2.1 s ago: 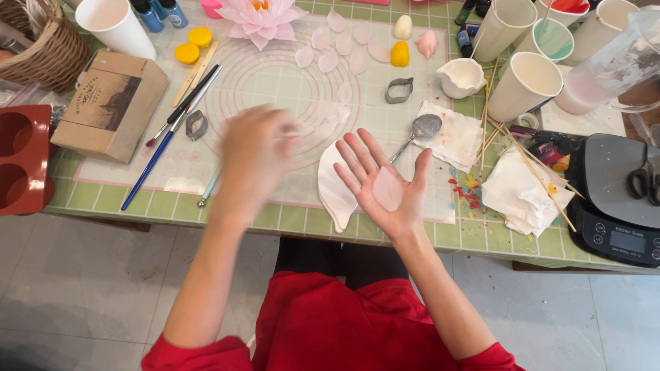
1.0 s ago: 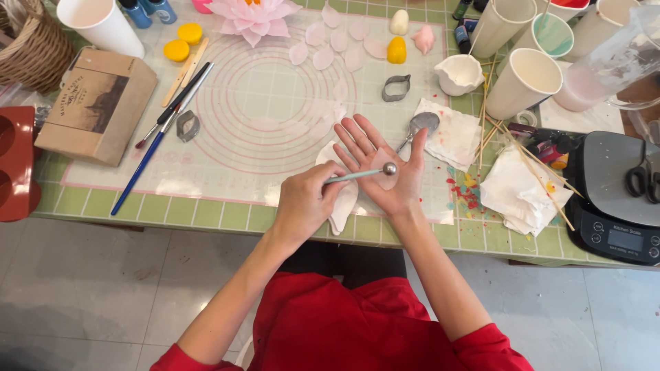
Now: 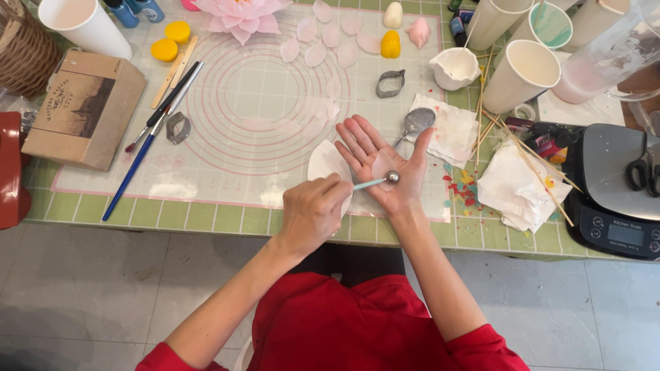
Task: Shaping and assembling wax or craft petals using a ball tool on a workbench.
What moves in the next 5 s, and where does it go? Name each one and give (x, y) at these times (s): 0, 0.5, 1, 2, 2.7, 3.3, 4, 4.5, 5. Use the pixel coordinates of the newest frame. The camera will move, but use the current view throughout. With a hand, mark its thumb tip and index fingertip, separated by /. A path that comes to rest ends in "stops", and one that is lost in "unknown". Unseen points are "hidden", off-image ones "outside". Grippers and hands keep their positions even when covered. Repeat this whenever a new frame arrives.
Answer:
teal-handled metal ball tool: (355, 187) (361, 190) (351, 180) (343, 182) (343, 186) (346, 175) (359, 182) (359, 186) (351, 177)
left hand: (343, 194)/(347, 190) (347, 198)/(352, 192) (346, 181)/(341, 180) (334, 186)/(331, 186) (333, 190)/(328, 192) (341, 181)/(332, 185) (351, 187)/(347, 190) (353, 189)/(348, 191) (346, 179)/(339, 181)
right hand: (439, 129)/(355, 119) (443, 131)/(359, 119) (445, 132)/(362, 117) (445, 131)/(361, 116) (449, 133)/(369, 112) (445, 133)/(364, 115) stops

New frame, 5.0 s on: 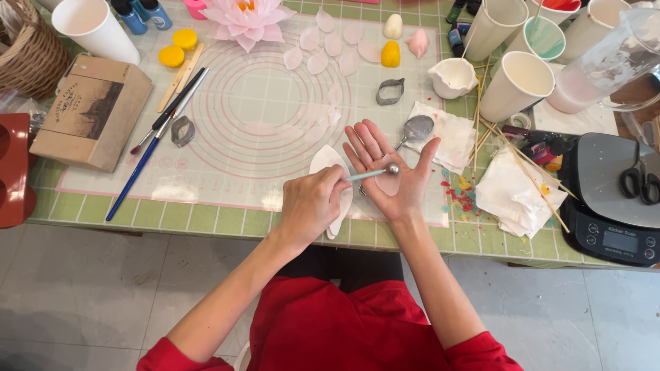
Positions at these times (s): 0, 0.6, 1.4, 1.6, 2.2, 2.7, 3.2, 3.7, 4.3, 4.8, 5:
teal-handled metal ball tool: (351, 178) (345, 173) (199, 176) (198, 179) stops
thin pale pink petal: (388, 179) (386, 181) (380, 178) (372, 184) (350, 195) (346, 182) (348, 192) (347, 204) (345, 206) (345, 171) (342, 167)
left hand: (346, 181)/(339, 183) (332, 178)/(332, 181) (191, 182)/(185, 182) (197, 187)/(189, 180) (344, 177)/(337, 173) (340, 172)/(334, 174) (331, 190)/(337, 174) (331, 194)/(333, 188) (330, 195)/(330, 191) (324, 157)/(332, 145) (329, 151)/(332, 149)
right hand: (444, 139)/(365, 122) (443, 142)/(362, 124) (437, 137)/(367, 109) (429, 139)/(351, 113) (402, 141)/(321, 127) (410, 143)/(331, 134) (351, 190)/(330, 192) (345, 196)/(326, 202) (343, 199)/(326, 208) (347, 161)/(332, 166) (344, 159)/(329, 162)

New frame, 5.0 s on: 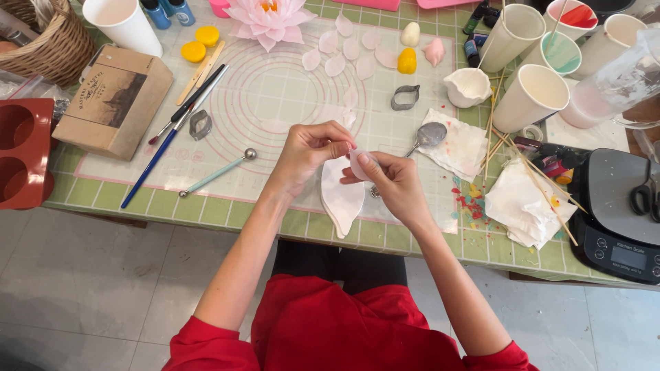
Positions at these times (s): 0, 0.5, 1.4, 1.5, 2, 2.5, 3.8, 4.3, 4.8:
thin pale pink petal: (361, 165) (364, 156) (357, 149) (357, 149) (357, 146) (281, 67) (397, 28) stops
left hand: (350, 148)/(352, 146) (360, 141)/(363, 134) (353, 134)/(355, 130) (355, 135)/(354, 130) (353, 137)/(351, 127) (274, 57)/(274, 58) (392, 20)/(392, 16) outside (281, 125)/(287, 118)
right hand: (364, 157)/(348, 159) (368, 148)/(368, 142) (366, 155)/(362, 151) (367, 155)/(364, 149) (365, 150)/(360, 153) (381, 149)/(375, 137) (371, 152)/(365, 143) (370, 153)/(366, 143) (372, 163)/(368, 152)

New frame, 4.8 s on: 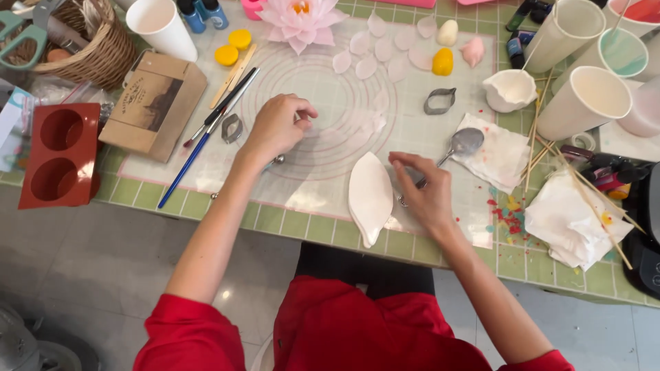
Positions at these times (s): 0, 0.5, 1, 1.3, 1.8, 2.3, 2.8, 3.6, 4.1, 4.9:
thin pale pink petal: (381, 101) (381, 101) (381, 101) (381, 101) (381, 102) (380, 101) (362, 151) (369, 201) (367, 200) hidden
white leaf-shaped veiner mold top: (370, 197) (370, 197) (370, 197) (370, 197) (370, 197) (370, 197) (370, 197) (388, 164) (377, 172) (369, 182)
left hand: (306, 126)/(312, 119) (345, 107)/(353, 101) (353, 107)/(364, 101) (369, 93)/(381, 84) (376, 89)/(380, 79) (381, 93)/(381, 89) (354, 139)/(356, 133) (373, 211)/(372, 204) (354, 205)/(356, 197) (354, 222)/(352, 208)
right hand: (397, 166)/(393, 155) (387, 203)/(383, 187) (383, 203)/(380, 192) (384, 203)/(381, 191) (382, 205)/(380, 195) (367, 258)/(366, 221) (397, 184)/(391, 187) (412, 146)/(405, 160) (401, 170)/(398, 179) (388, 200)/(381, 198)

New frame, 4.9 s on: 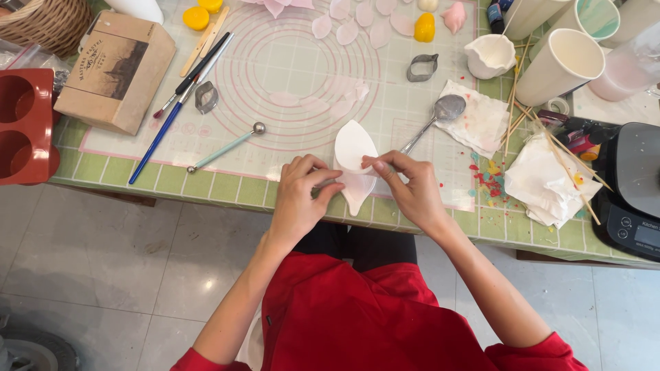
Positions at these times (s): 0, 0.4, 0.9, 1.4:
white leaf-shaped veiner mold top: (355, 149) (353, 161) stops
left hand: (342, 189)/(339, 174) (344, 193)/(349, 179) (331, 194)/(348, 183) (350, 215)/(353, 206)
right hand: (376, 164)/(369, 162) (358, 200)/(357, 188) (370, 211)/(360, 192) (380, 213)/(363, 193)

